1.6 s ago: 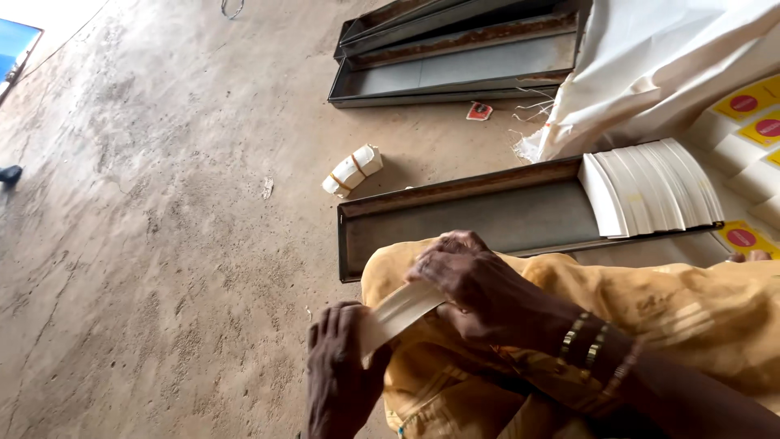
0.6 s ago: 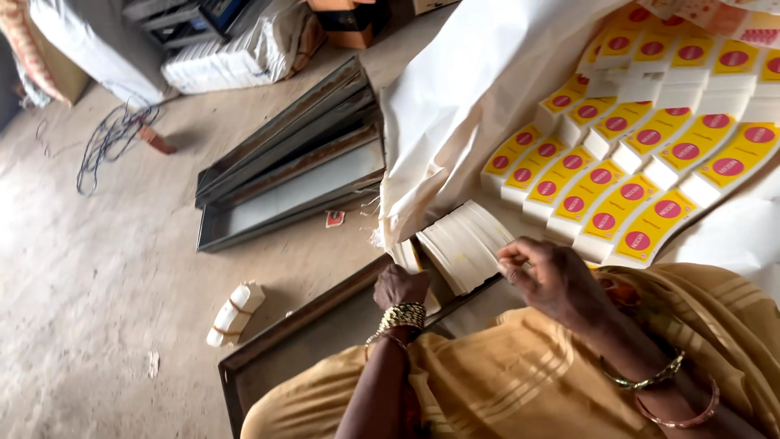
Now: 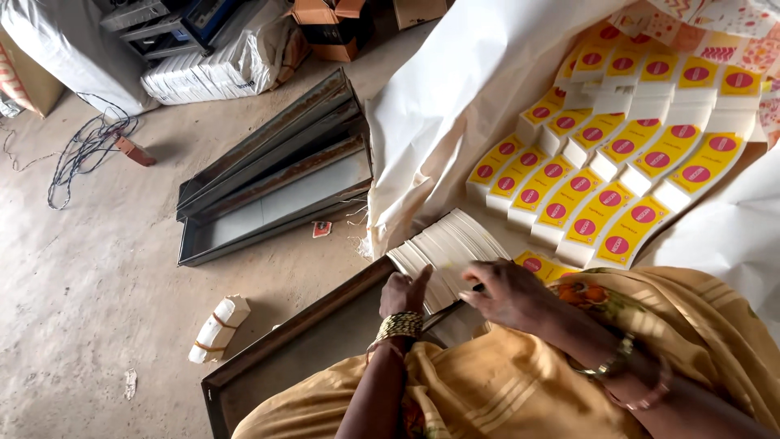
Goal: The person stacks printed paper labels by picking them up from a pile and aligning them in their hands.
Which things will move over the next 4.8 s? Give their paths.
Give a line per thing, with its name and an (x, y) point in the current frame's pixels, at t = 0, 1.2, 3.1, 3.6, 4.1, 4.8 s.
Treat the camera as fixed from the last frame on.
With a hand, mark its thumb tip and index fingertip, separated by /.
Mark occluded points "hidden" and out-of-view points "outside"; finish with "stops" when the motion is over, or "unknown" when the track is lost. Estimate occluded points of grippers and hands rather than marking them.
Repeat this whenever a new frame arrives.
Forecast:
left hand: (431, 266)/(409, 287) (404, 292)/(413, 284) unknown
right hand: (463, 289)/(468, 273) (416, 253)/(405, 243) (483, 295)/(490, 282) (502, 284)/(510, 273) (638, 272)/(631, 224) (612, 263)/(610, 232)

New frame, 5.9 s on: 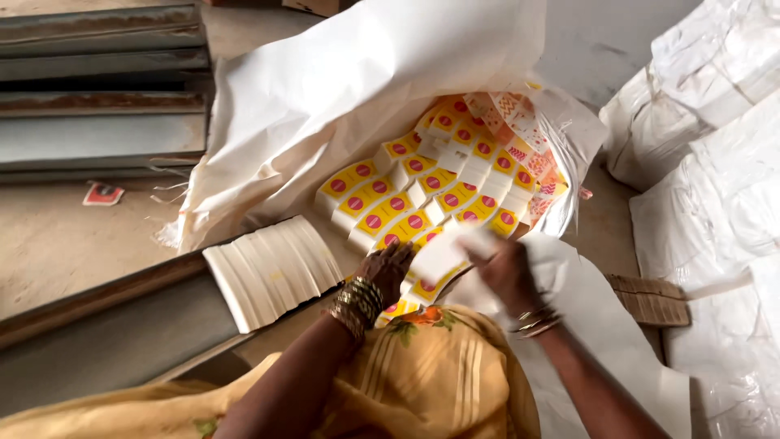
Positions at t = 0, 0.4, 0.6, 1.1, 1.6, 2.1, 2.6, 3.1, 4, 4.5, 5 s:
stack of yellow printed paper labels: (451, 252) (338, 293) outside outside outside outside outside (209, 305) (233, 298) (221, 299) (221, 299)
stack of yellow printed paper labels: hidden hidden hidden hidden hidden hidden hidden hidden hidden (419, 262) (415, 242)
left hand: (393, 279)/(408, 255) (288, 317)/(299, 281) outside outside outside outside outside (215, 294)/(199, 299) (228, 267)/(201, 274) (386, 274)/(405, 247) (376, 256)/(401, 230)
right hand: (458, 254)/(468, 239) (377, 275)/(368, 268) (194, 421)/(195, 394) outside outside outside outside (319, 337)/(326, 314) (390, 278)/(399, 261) (411, 297)/(425, 250) (413, 267)/(412, 258)

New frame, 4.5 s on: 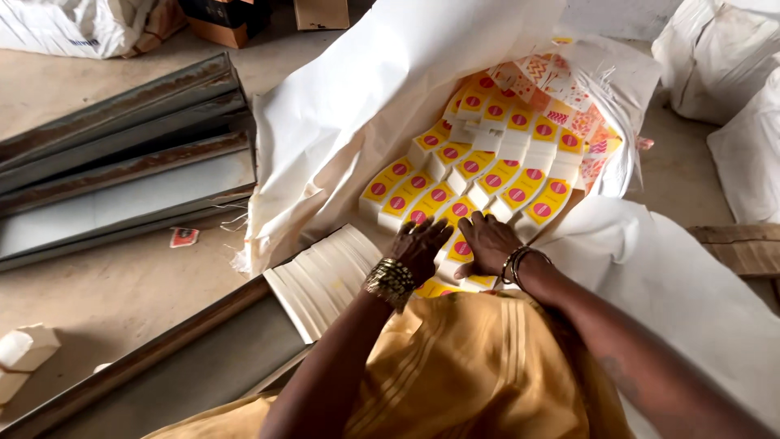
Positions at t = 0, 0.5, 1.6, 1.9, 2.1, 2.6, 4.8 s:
stack of yellow printed paper labels: (463, 241) (456, 222) (448, 204) (466, 191) (478, 174) (442, 210) outside
left hand: (432, 259)/(446, 230) (420, 244)/(439, 214) (409, 183)/(407, 176) (409, 184)/(410, 179) (412, 183)/(410, 177) (398, 176)/(413, 179) outside
right hand: (462, 278)/(467, 229) (459, 248)/(456, 239) (459, 229)/(470, 224) (472, 203)/(483, 195) (489, 173)/(503, 164) (456, 245)/(454, 235) unknown

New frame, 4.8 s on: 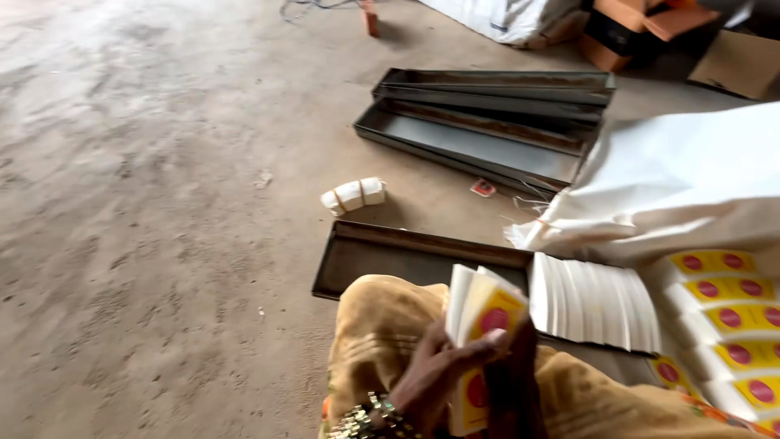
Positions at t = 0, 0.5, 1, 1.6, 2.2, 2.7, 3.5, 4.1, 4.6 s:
stack of yellow printed paper labels: (480, 341) (437, 325) (401, 321) (414, 328) (411, 331) (429, 333) (554, 263) (558, 287) (557, 290)
left hand: (485, 329)/(502, 324) (419, 346)/(418, 308) (392, 341)/(361, 295) (394, 343)/(383, 313) (387, 344)/(382, 306) (420, 344)/(403, 313) (547, 281)/(541, 262) (569, 292)/(546, 282) (576, 279)/(541, 268)

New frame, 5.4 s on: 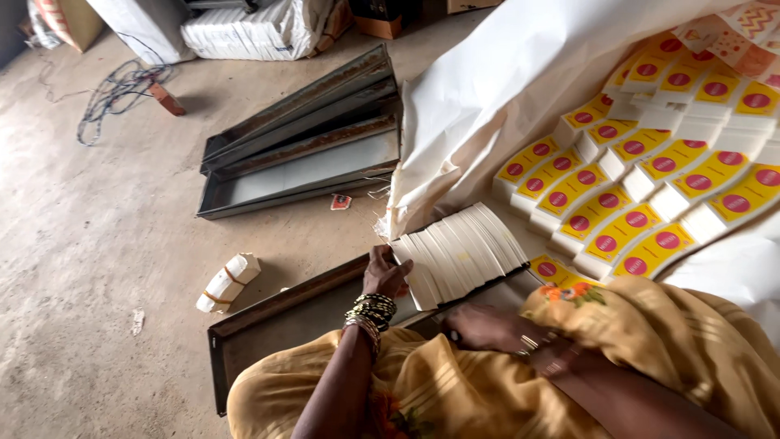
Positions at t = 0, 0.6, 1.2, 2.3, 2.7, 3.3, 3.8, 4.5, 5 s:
stack of yellow printed paper labels: hidden hidden hidden (576, 185) (632, 152) (432, 285) outside (267, 437) outside
left hand: (412, 263)/(390, 250) (404, 256)/(382, 242) (397, 253)/(392, 246) (407, 239)/(402, 231) (401, 240)/(399, 234) (388, 311)/(394, 279) outside outside outside
right hand: (459, 341)/(454, 336) (445, 326)/(440, 323) (481, 273)/(488, 275) (563, 193)/(574, 170) (638, 164)/(640, 160) (458, 279)/(453, 269) outside (295, 438)/(261, 411) outside/(259, 421)

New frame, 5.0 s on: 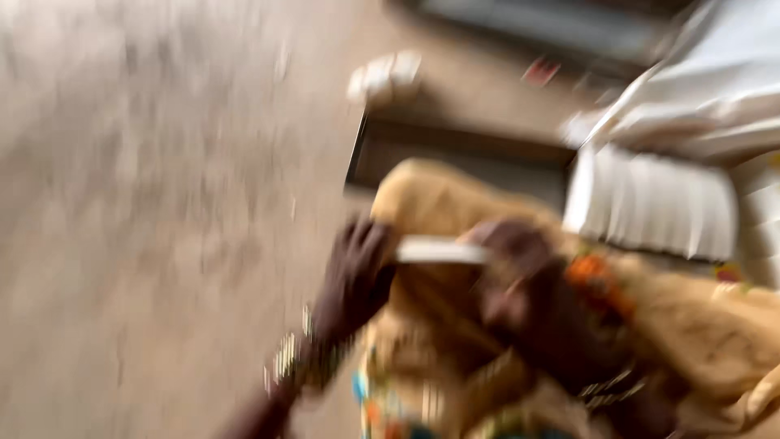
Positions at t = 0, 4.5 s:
left hand: (396, 261)/(396, 233) (512, 184)/(504, 186)

